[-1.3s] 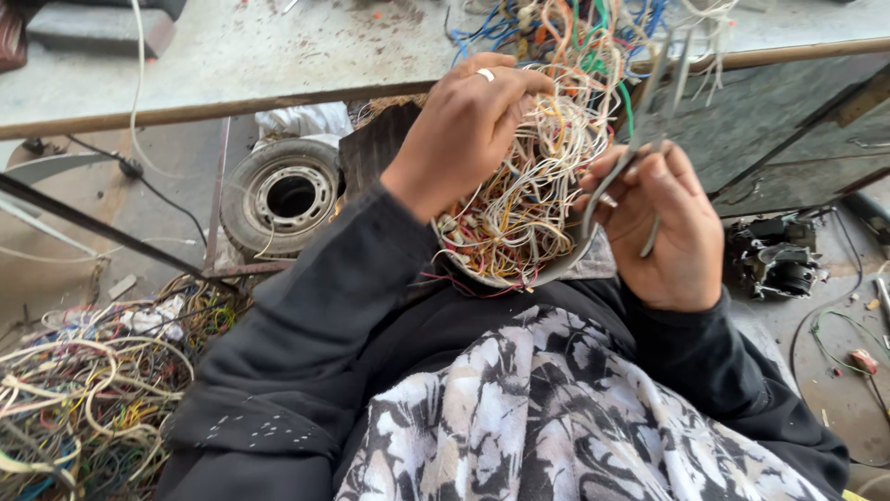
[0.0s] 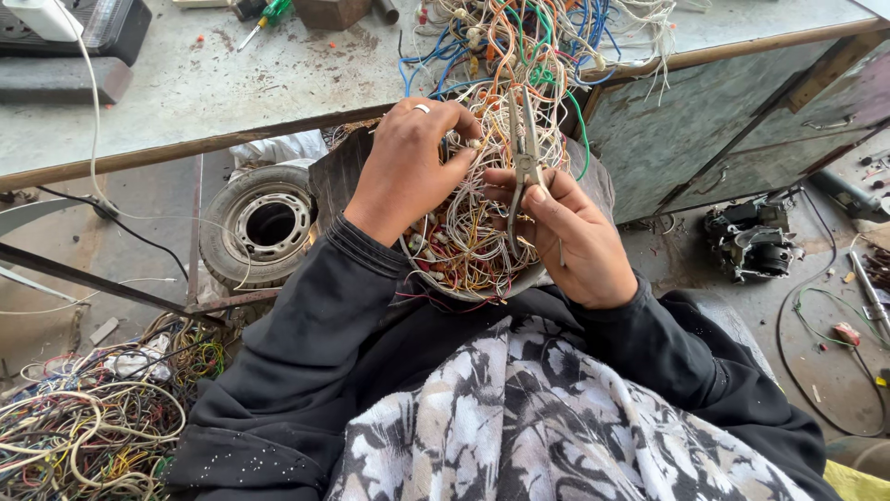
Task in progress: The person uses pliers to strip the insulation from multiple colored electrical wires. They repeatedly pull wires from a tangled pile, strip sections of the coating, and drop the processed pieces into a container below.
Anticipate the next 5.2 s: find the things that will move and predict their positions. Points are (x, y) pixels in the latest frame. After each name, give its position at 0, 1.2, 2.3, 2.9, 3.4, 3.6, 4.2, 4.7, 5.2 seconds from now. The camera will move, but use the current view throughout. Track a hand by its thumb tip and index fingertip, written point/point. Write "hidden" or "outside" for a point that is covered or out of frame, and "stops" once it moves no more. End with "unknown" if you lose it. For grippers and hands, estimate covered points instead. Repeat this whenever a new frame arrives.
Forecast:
metal long-nose pliers: (527, 167) (523, 168) (439, 221) (433, 222) (433, 217) (431, 216) (439, 211) (439, 208) (442, 203)
thin wire with small white connector: (474, 143) (453, 109) (407, 167) (403, 170) (392, 155) (389, 154) (409, 181) (415, 188) (424, 198)
left hand: (472, 147)/(466, 136) (461, 115)/(454, 104) (406, 175)/(404, 159) (406, 179)/(404, 163) (394, 165)/(387, 148) (389, 160)/(387, 151) (410, 188)/(403, 180) (411, 198)/(408, 185) (421, 209)/(420, 195)
right hand: (540, 188)/(512, 177) (532, 193)/(507, 174) (461, 267)/(433, 235) (458, 277)/(427, 238) (463, 274)/(431, 230) (464, 275)/(428, 233) (467, 271)/(429, 225) (477, 268)/(431, 218) (480, 261)/(437, 217)

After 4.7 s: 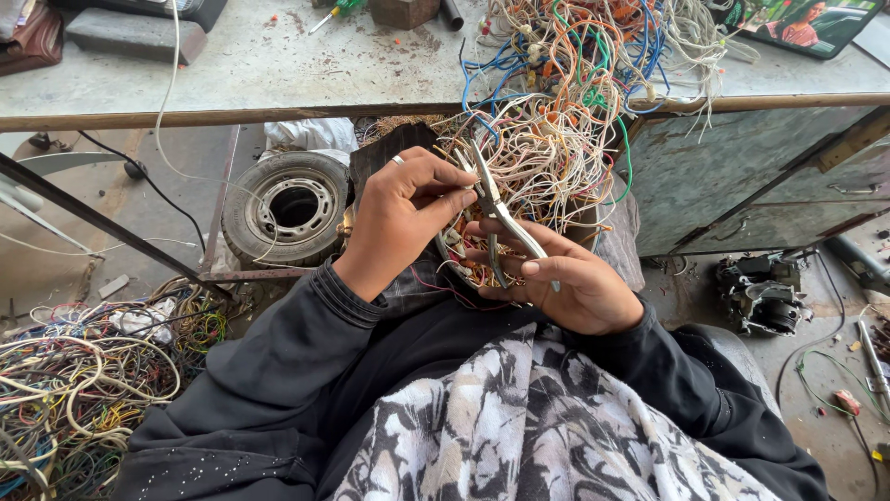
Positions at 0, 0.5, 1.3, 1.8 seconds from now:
metal long-nose pliers: (495, 209) (498, 205) (508, 210) (514, 220)
thin wire with small white connector: (474, 186) (481, 198) (492, 206) (502, 215)
left hand: (469, 195)/(468, 183) (477, 208)/(478, 194) (487, 215)/(491, 201) (495, 225)/(497, 210)
right hand: (527, 270)/(483, 218) (529, 264)/(488, 218) (529, 247)/(510, 224) (529, 234)/(511, 256)

